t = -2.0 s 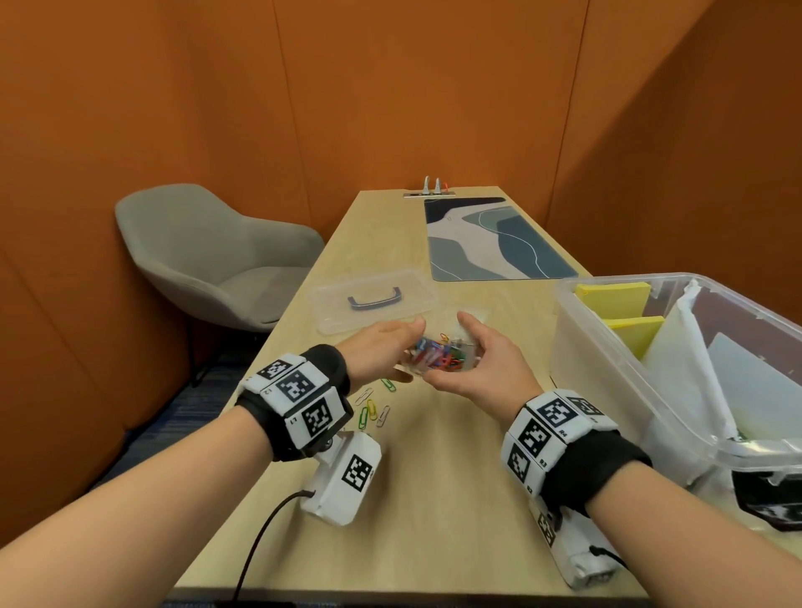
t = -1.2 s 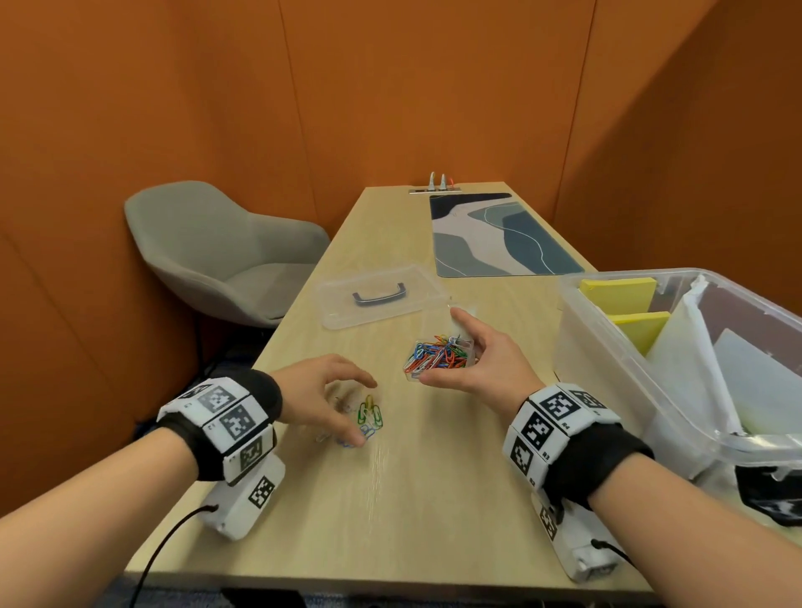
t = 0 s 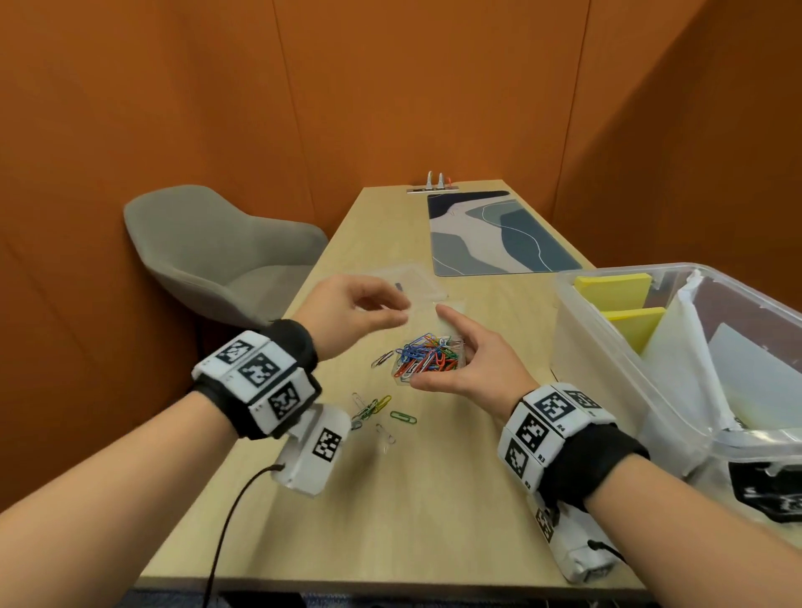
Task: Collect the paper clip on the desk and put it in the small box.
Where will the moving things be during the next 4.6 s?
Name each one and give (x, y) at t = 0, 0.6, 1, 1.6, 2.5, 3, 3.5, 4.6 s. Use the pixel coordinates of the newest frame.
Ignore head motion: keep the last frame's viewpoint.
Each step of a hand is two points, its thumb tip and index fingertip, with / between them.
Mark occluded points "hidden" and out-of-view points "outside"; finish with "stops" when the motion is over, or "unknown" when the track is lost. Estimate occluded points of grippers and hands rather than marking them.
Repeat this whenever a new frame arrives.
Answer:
small clear paper clip box: (429, 355) (434, 348) (435, 352) (438, 354) (426, 360) stops
bunch of mixed-colour paper clips: (371, 409) (376, 409) (370, 420) (380, 412) (375, 414) (364, 400) (416, 356) hidden
left hand: (410, 318)/(414, 310) (372, 405)/(372, 391) (395, 396)/(394, 389) (437, 323)/(423, 353) (381, 447)/(398, 410) (373, 390)/(383, 386) (396, 343)/(397, 333) (365, 420)/(371, 408)
right hand: (404, 388)/(431, 307) (412, 376)/(439, 300) (410, 383)/(440, 304) (406, 379)/(433, 311) (410, 394)/(430, 332) (407, 406)/(424, 335) (405, 406)/(421, 336) (409, 402)/(427, 333)

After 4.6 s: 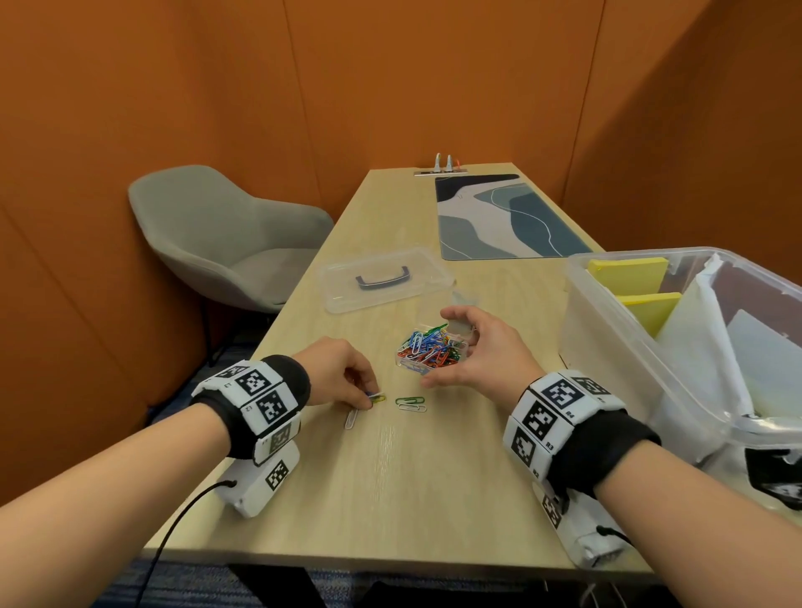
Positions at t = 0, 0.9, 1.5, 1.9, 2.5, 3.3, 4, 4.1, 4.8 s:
green paper clip: (410, 400) (410, 400) (410, 400) (410, 400) (421, 409) (442, 323) hidden hidden hidden
yellow paper clip: (377, 399) (366, 397) (372, 372) hidden hidden (394, 413) hidden hidden hidden
left hand: (371, 402)/(378, 390) (361, 421)/(346, 404) (369, 388)/(368, 367) (383, 364)/(368, 365) (412, 410)/(418, 400) (434, 323)/(435, 313) (408, 413)/(406, 411) (406, 414)/(404, 415) (416, 293)/(418, 291)

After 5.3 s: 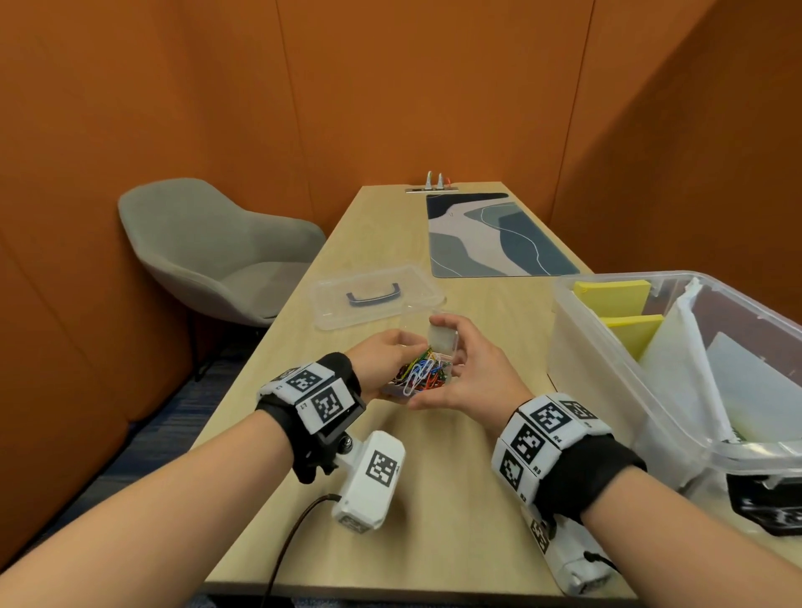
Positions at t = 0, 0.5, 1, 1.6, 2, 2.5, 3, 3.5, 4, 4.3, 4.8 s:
small clear paper clip box: (422, 372) (425, 370) (418, 367) (417, 369) (415, 367) (413, 367) (415, 364) (413, 363) (409, 363) (419, 360) (413, 349)
yellow paper clip: hidden hidden hidden hidden hidden (345, 460) (392, 489) hidden hidden hidden hidden
silver paper clip: hidden hidden (394, 506) (394, 506) (394, 506) (394, 506) (394, 506) (375, 465) hidden hidden hidden
left hand: (427, 340)/(428, 344) (437, 340)/(429, 352) (411, 346)/(424, 359) (413, 322)/(420, 362) (418, 334)/(420, 359) (344, 472)/(350, 444) (393, 504)/(403, 478) (403, 458)/(397, 450) (399, 309)/(409, 310) (393, 297)/(423, 333) (376, 290)/(421, 326)
right hand: (405, 408)/(426, 320) (404, 404)/(426, 312) (429, 341)/(427, 308) (424, 355)/(425, 310) (402, 390)/(426, 314) (406, 389)/(437, 311) (404, 394)/(434, 310) (401, 395)/(430, 310) (402, 393)/(430, 309) (399, 393)/(431, 309) (404, 364)/(445, 278)

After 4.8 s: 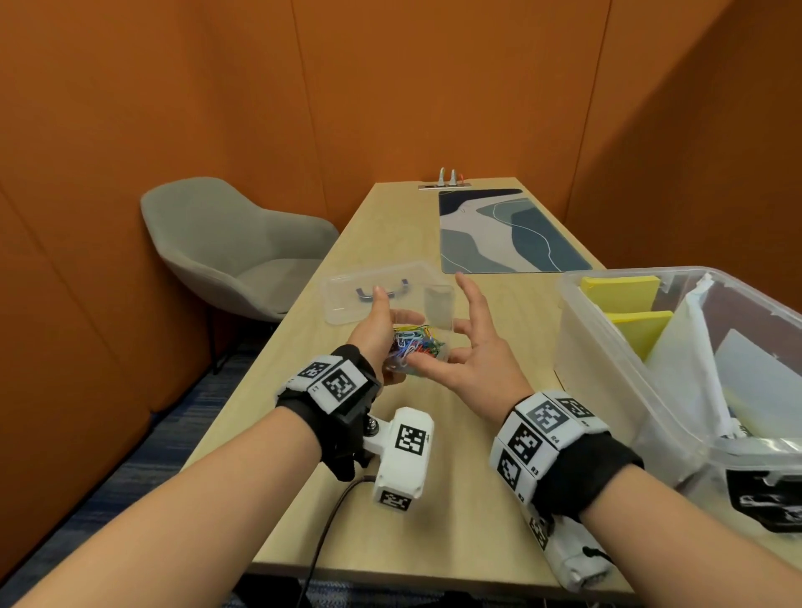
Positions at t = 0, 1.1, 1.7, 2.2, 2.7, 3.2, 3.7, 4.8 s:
small clear paper clip box: (417, 343) (430, 343) (425, 354) (428, 326) (471, 316) (471, 320) (463, 322) hidden
left hand: (381, 285)/(426, 321) (427, 309)/(413, 336) (436, 329)/(425, 336) (425, 309)/(436, 317) (474, 298)/(469, 294) (468, 317)/(473, 287) (457, 328)/(460, 290) unknown
right hand: (407, 357)/(449, 273) (414, 354)/(441, 313) (434, 339)/(435, 315) (463, 330)/(472, 299) (478, 309)/(466, 312) (481, 304)/(472, 317) (461, 318)/(462, 330) unknown

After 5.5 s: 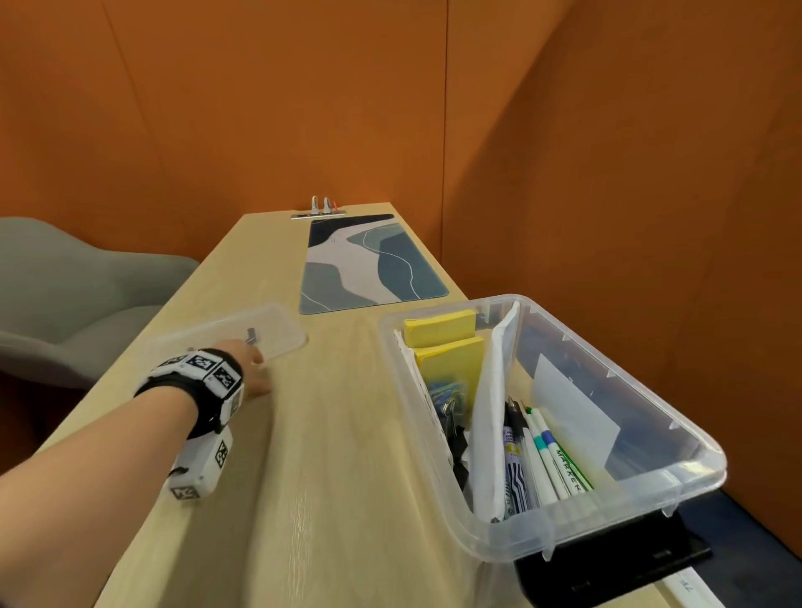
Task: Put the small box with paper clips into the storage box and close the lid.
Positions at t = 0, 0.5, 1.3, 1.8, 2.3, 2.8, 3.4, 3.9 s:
clear lid with black handle: hidden hidden (499, 372) (493, 384) (406, 365) (312, 354) (307, 352) (302, 353)
large clear storage box: (543, 432) (543, 432) (543, 432) (543, 432) (402, 453) (303, 454) (297, 446) (292, 450)

